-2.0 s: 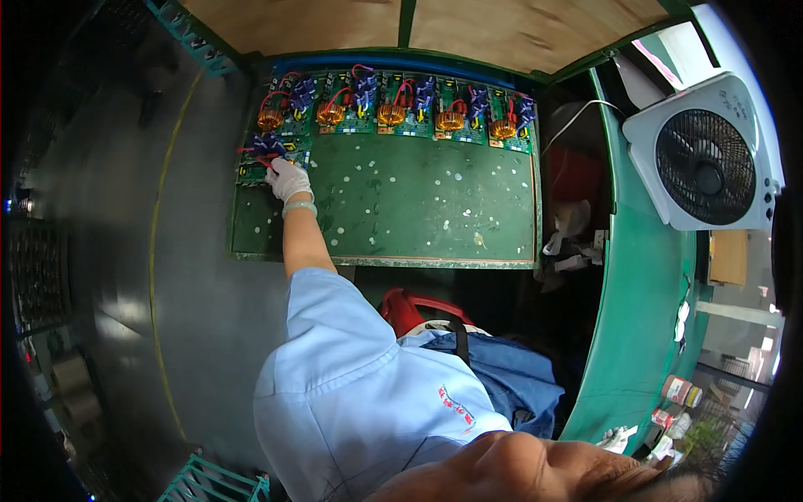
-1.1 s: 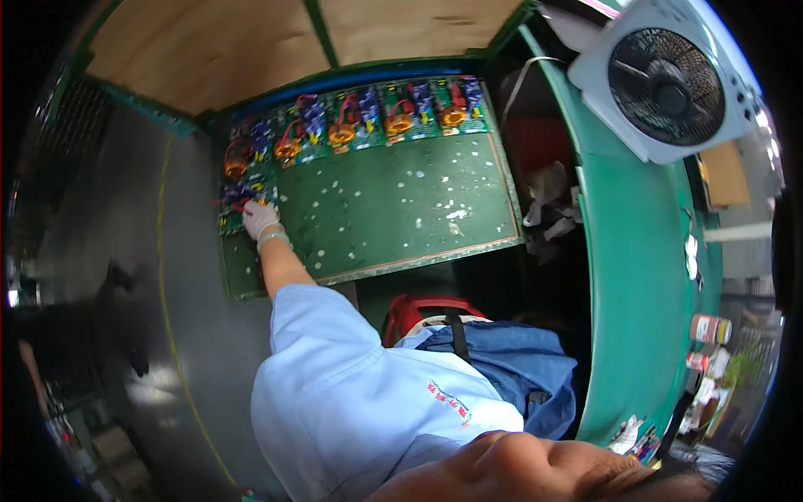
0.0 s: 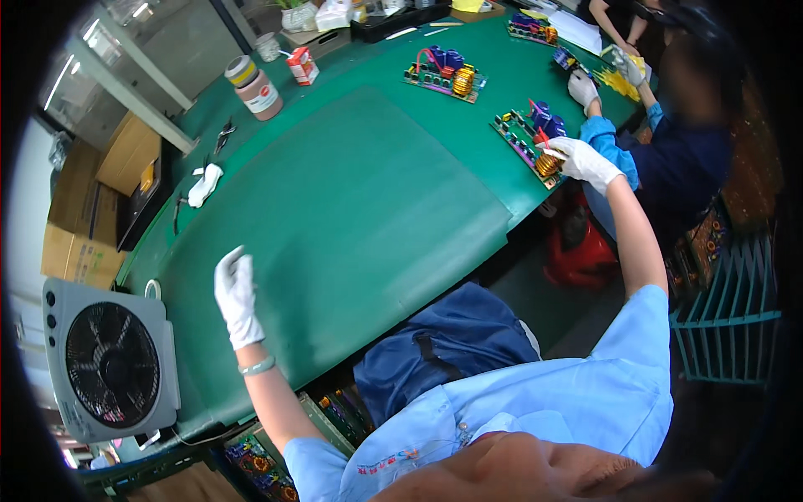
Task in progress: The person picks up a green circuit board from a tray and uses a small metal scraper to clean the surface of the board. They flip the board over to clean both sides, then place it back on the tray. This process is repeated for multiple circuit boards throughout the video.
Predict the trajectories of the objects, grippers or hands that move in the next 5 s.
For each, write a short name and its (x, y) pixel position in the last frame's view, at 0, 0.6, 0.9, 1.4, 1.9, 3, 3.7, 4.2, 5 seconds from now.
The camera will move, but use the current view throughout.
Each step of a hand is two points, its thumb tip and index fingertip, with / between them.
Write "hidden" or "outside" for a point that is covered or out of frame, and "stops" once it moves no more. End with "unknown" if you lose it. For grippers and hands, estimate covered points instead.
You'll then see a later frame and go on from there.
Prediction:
green circuit board with copper coil: (532, 143) (382, 217) (324, 241) (338, 233) (334, 233) (334, 232) (351, 230) (352, 229) (357, 223)
small flat metal scraper: hidden (359, 194) (364, 184) (371, 170) (377, 167) (385, 176) (408, 141) (407, 136) (415, 129)
left hand: (247, 259)/(238, 249) (270, 228)/(279, 223) (257, 230)/(266, 222) (308, 237)/(301, 223) (304, 264)/(298, 232) (300, 275)/(306, 279) (291, 230)/(301, 229) (289, 231)/(298, 226) (282, 232)/(293, 219)
right hand: (564, 167)/(543, 149) (360, 218)/(363, 191) (302, 223)/(300, 220) (360, 192)/(359, 192) (365, 191)/(363, 193) (381, 198)/(384, 214) (402, 155)/(409, 167) (405, 153)/(409, 159) (413, 146)/(418, 151)

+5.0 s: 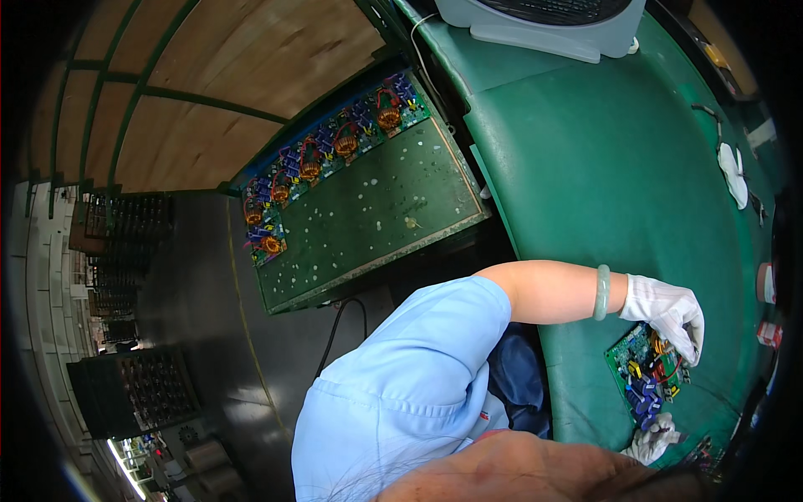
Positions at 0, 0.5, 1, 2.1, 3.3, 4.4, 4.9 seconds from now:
green circuit board with copper coil: (647, 371) (647, 368) (642, 369) (614, 409) (613, 408) (609, 407) (607, 403)
small flat metal scraper: (675, 437) (678, 436) (669, 436) (644, 374) (649, 406) (659, 407) (673, 408)
left hand: (689, 364)/(689, 361) (669, 372)/(665, 371) (661, 368)/(658, 361) (627, 399)/(650, 362) (634, 387)/(648, 356) (613, 385)/(645, 359) (604, 371)/(636, 378)
right hand: (666, 428)/(661, 428) (669, 425)/(665, 423) (660, 426)/(652, 424) (640, 382)/(644, 392) (641, 407)/(639, 431) (653, 402)/(644, 410) (668, 401)/(661, 394)

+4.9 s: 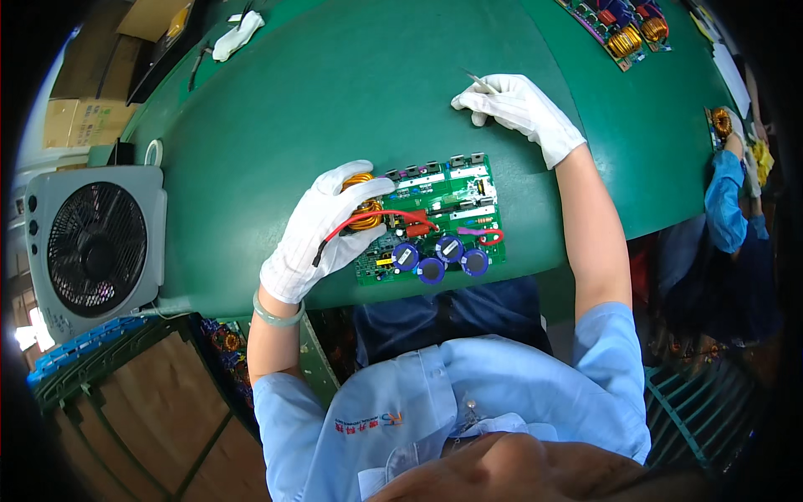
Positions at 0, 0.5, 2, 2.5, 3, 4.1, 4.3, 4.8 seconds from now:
green circuit board with copper coil: (427, 220) (410, 235) (413, 236) (282, 286) (272, 334) (278, 325) hidden hidden
small flat metal scraper: (481, 83) (483, 72) (498, 61) (505, 51) (505, 38) (368, 266) (321, 352) (328, 350)
left hand: (378, 232)/(387, 186) (373, 284)/(359, 237) (385, 259)/(376, 235) (257, 321)/(269, 292) (289, 379)/(285, 348) (291, 378)/(281, 353) unknown
right hand: (462, 98)/(462, 106) (466, 90)/(465, 98) (478, 79)/(474, 79) (485, 68)/(478, 67) (489, 49)/(492, 50) (404, 204)/(351, 207) (349, 329)/(301, 342) (349, 337)/(321, 340)

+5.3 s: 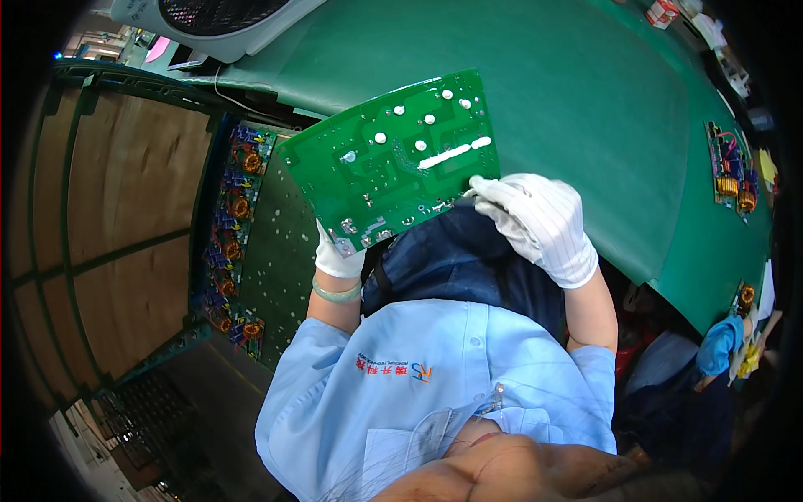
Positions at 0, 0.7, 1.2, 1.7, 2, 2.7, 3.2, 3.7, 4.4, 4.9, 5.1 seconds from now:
small flat metal scraper: (469, 195) (466, 205) (474, 206) (480, 234) (515, 216) (580, 148) (585, 147) (588, 146) (590, 146) (595, 148) (596, 147)
right hand: (488, 204)/(481, 183) (487, 209)/(482, 190) (488, 213)/(487, 197) (495, 236)/(497, 224) (496, 232)/(544, 235) (563, 163)/(561, 146) (569, 159)/(569, 145) (571, 159)/(570, 145) (573, 159)/(572, 144) (578, 161)/(578, 149) (578, 161)/(579, 151)

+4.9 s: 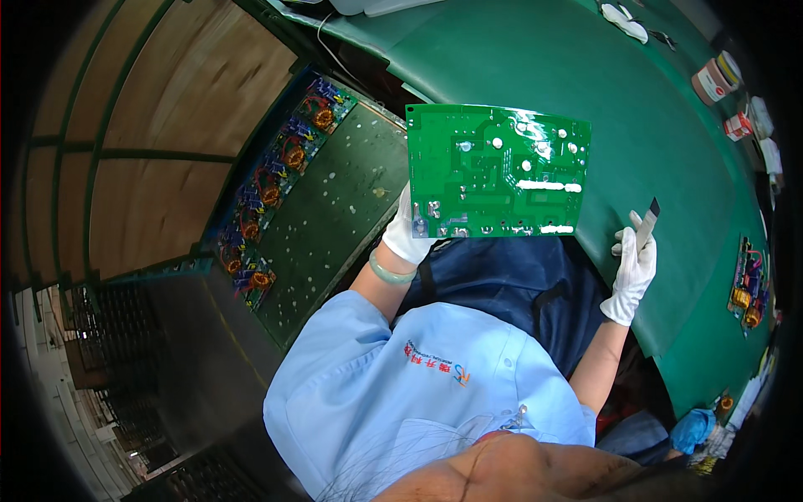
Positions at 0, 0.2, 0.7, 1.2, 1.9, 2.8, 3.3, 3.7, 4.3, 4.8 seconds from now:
green circuit board with copper coil: (498, 172) (490, 170) (465, 164) (305, 198) (284, 309) (279, 310) hidden hidden hidden hidden
small flat metal scraper: (647, 223) (649, 223) (650, 222) (656, 217) (671, 209) (676, 235) (657, 350) (638, 420) (634, 416) (622, 441)
left hand: (435, 187)/(453, 172) (431, 182)/(450, 168) (412, 177)/(433, 161) (290, 201)/(296, 192) (300, 302)/(294, 305) (297, 295)/(294, 297) (436, 82)/(423, 56) (611, 395)/(640, 376) (563, 65)/(545, 38) (685, 320)/(703, 304)
right hand: (630, 230)/(632, 219) (630, 229)/(632, 222) (633, 227)/(635, 217) (639, 224)/(643, 209) (653, 216)/(656, 203) (653, 236)/(658, 219) (646, 337)/(653, 323) (634, 405)/(642, 396) (635, 402)/(642, 392) (626, 427)/(632, 419)

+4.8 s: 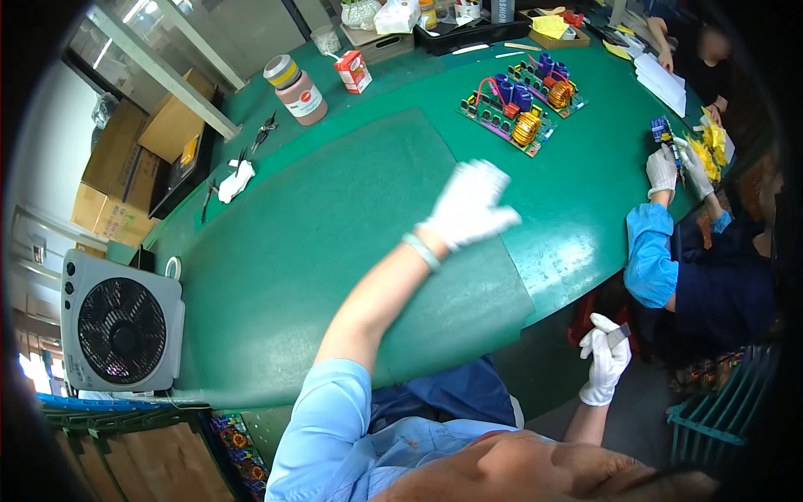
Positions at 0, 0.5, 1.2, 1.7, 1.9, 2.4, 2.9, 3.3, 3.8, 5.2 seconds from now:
green circuit board with copper coil: (507, 114) (507, 114) (504, 122) (380, 269) (319, 299) (349, 288) (336, 290) (341, 290) (339, 290) (335, 289)
small flat metal scraper: (616, 336) hidden hidden (309, 250) (336, 240) (408, 216) (403, 218) (414, 204) (411, 208) (421, 241)
left hand: (511, 220)/(502, 185) (538, 373)/(555, 350) (284, 253)/(292, 246) (270, 249)/(280, 238) (289, 255)/(295, 243) (320, 276)/(319, 253) (294, 261)/(310, 252) (294, 263)/(309, 255) (299, 265)/(311, 255) (321, 286)/(312, 268)
right hand: (599, 332)/(596, 317) (553, 178)/(548, 163) (508, 140)/(514, 136) (327, 267)/(340, 253) (304, 253)/(299, 243) (388, 231)/(386, 223) (383, 251)/(386, 224) (393, 235)/(398, 213) (392, 240)/(392, 217) (400, 236)/(401, 229)

